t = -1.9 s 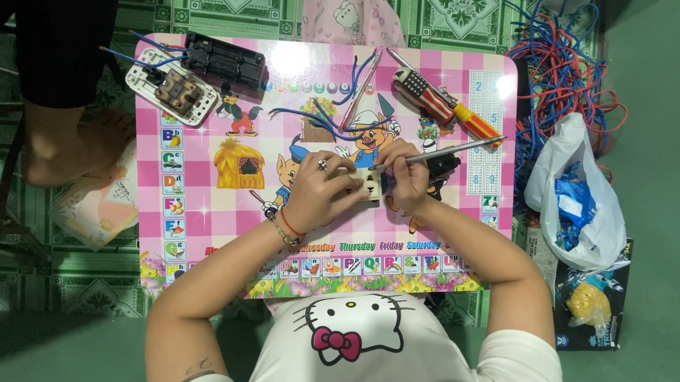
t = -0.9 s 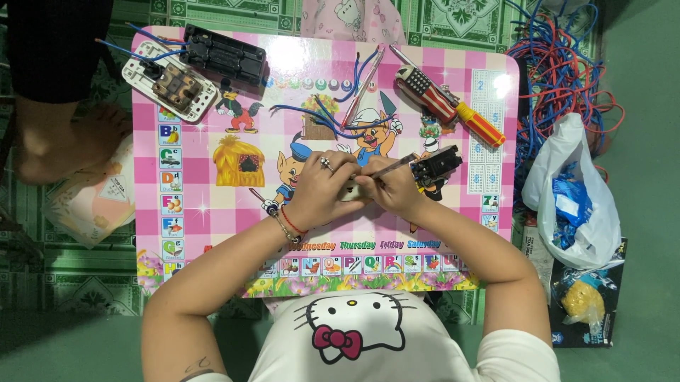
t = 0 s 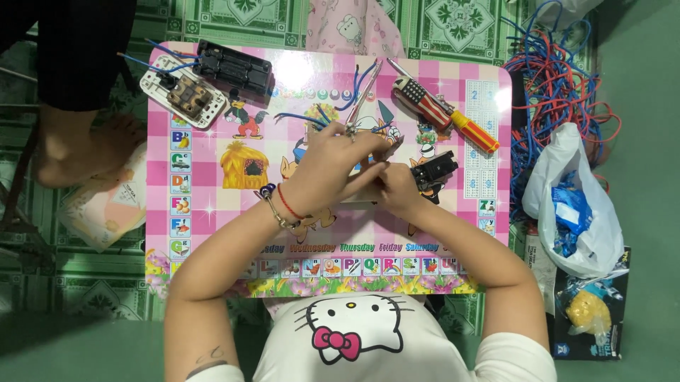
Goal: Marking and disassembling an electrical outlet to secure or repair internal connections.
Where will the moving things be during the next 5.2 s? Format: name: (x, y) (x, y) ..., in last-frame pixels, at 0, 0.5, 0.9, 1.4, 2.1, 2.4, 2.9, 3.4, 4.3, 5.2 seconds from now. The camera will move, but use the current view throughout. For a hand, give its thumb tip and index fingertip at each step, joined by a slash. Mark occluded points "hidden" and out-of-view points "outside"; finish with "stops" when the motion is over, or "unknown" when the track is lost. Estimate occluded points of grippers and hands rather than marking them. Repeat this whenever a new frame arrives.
left hand: (383, 163)/(389, 149) (377, 157)/(393, 136) (385, 162)/(399, 140) (382, 163)/(398, 144) (385, 157)/(402, 137) (387, 160)/(406, 143) (385, 157)/(400, 138) (386, 152)/(405, 123) (385, 152)/(404, 140) (386, 154)/(408, 143)

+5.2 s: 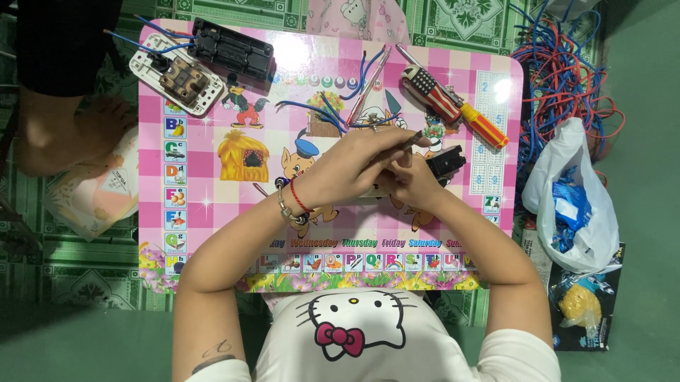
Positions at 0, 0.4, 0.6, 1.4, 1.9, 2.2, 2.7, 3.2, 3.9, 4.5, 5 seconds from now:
long thin metal screwdriver shaft: (399, 151) (400, 152) (403, 151) (400, 155) (363, 134) (340, 157) (375, 141) (364, 172) (357, 172) (377, 158) (378, 167)
cream three-socket outlet: (360, 186) (360, 185) (360, 185) (357, 186) (353, 181) (352, 182) (352, 183) (341, 186) stops
left hand: (397, 150)/(421, 140) (406, 158)/(419, 143) (403, 154)/(422, 142) (403, 159)/(421, 150) (375, 144)/(372, 127) (353, 148)/(339, 135) (332, 156)/(346, 143) (342, 171)/(353, 146) (350, 182)/(361, 166) (338, 180)/(359, 148) (337, 180)/(358, 145)
right hand: (375, 174)/(375, 171) (372, 174)/(369, 169) (371, 172)/(370, 164) (375, 172)/(374, 172) (363, 189)/(366, 153) (358, 179)/(353, 159) (350, 165)/(346, 171) (343, 181)/(344, 177) (343, 175)/(342, 178) (347, 174)/(341, 163) (349, 178)/(338, 164)

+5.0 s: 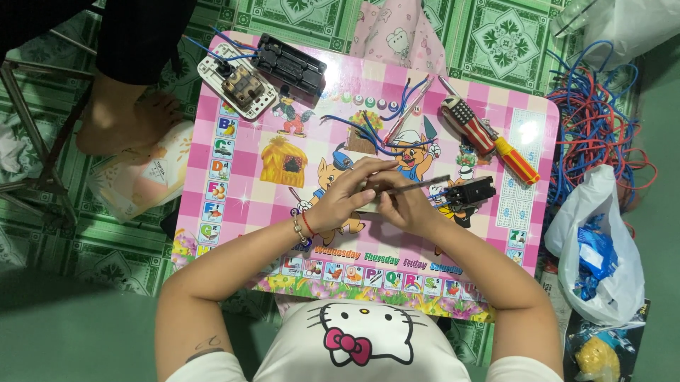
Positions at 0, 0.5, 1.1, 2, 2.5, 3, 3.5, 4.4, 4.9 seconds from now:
long thin metal screwdriver shaft: (410, 187) (401, 185) (398, 188) (401, 176) (414, 179) (416, 196) (417, 182) (418, 193) (421, 213)
left hand: (374, 193)/(396, 163) (372, 189)/(395, 159) (355, 180)/(387, 157) (353, 177)/(382, 154) (354, 163)/(376, 148) (372, 188)/(377, 182) (371, 181)/(376, 181) (370, 177)/(377, 182) (373, 188)/(377, 182)
right hand: (381, 194)/(372, 179) (371, 195)/(373, 176) (381, 196)/(370, 165) (378, 192)/(373, 166) (386, 192)/(382, 182) (382, 197)/(389, 187) (391, 192)/(397, 184) (393, 192)/(399, 190) (397, 207)/(399, 194)

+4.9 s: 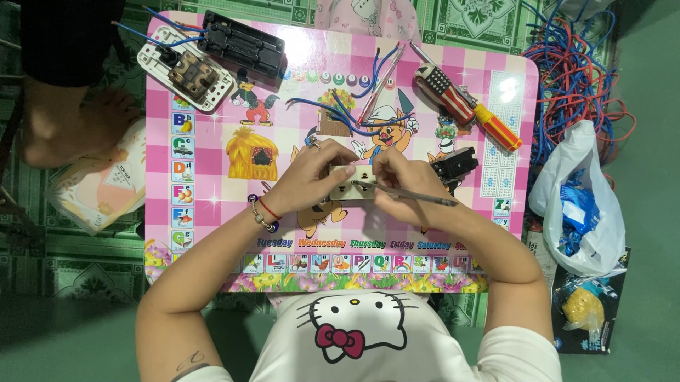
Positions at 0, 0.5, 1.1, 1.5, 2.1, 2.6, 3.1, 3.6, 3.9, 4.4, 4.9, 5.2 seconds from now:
long thin metal screwdriver shaft: (404, 193) (434, 195) (422, 189) (423, 189) (423, 189) (424, 188) (430, 184) (449, 154) (466, 155) (488, 158) (529, 128) (580, 122)
left hand: (351, 169)/(355, 162) (354, 185)/(350, 181) (362, 178)/(354, 177) (358, 183)/(354, 176) (358, 178)/(350, 177) (356, 182)/(352, 178) (359, 179)/(350, 178) (361, 169)/(354, 167) (360, 164)/(351, 164) (361, 168)/(356, 169) (368, 164)/(356, 161) (374, 174)/(360, 159)
right hand: (377, 188)/(378, 174) (397, 180)/(398, 177) (388, 179)/(389, 176) (391, 179)/(388, 176) (390, 179)/(389, 176) (392, 177)/(388, 175) (399, 174)/(396, 172) (424, 138)/(400, 155) (433, 156)/(423, 152) (456, 154)/(447, 150) (542, 122)/(491, 122) (599, 81)/(576, 81)

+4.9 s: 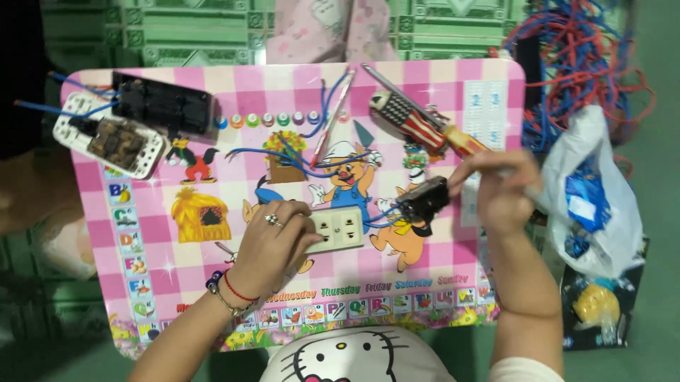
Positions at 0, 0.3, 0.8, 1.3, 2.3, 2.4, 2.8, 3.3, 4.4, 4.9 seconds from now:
long thin metal screwdriver shaft: (521, 183) (590, 173) hidden hidden hidden hidden (639, 131) (404, 224) (376, 233) (378, 251)
cream three-socket outlet: (324, 231) (325, 222) (321, 226) (323, 233) (322, 230) (322, 230) (322, 230) (327, 228) (339, 225) (339, 225)
flat black and white rectangular item: (528, 62) (528, 62) (528, 62) (537, 76) (539, 70) stops
left hand: (325, 234)/(312, 230) (333, 243)/(316, 226) (321, 238)/(314, 229) (322, 243)/(314, 234) (261, 207)/(252, 200) (272, 213)/(268, 201) (284, 207)/(282, 198) (342, 267)/(342, 221) (337, 255)/(339, 218) (335, 253)/(340, 217)
right hand: (534, 180)/(475, 166) (618, 121)/(587, 114) (665, 109)/outside (522, 116)/(535, 96) (590, 66)/(585, 65) (585, 54)/(588, 53) (578, 98)/(590, 82) (398, 235)/(383, 229) (348, 239)/(354, 238) (347, 249)/(353, 254)

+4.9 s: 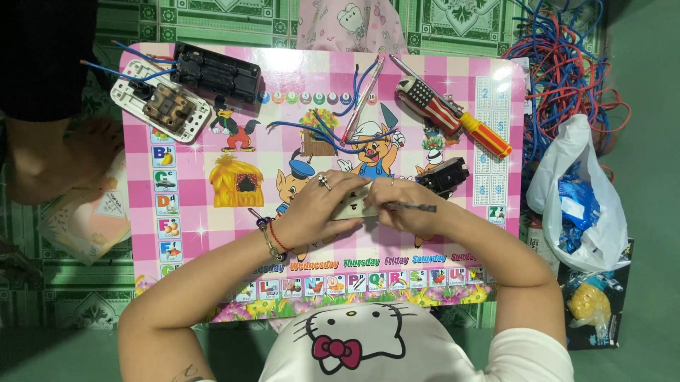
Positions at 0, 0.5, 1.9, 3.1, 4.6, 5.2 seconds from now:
long thin metal screwdriver shaft: (402, 206) (392, 192) hidden hidden (456, 130) (460, 124)
left hand: (357, 218)/(365, 180) (390, 200)/(409, 148) (396, 206)/(389, 202) (400, 212)/(406, 195) (363, 186)/(370, 184) (361, 186)/(370, 180)
right hand: (372, 205)/(379, 208) (370, 197)/(367, 192) (378, 212)/(375, 202) (377, 207)/(376, 197) (415, 149)/(407, 148) (410, 148)/(403, 147)

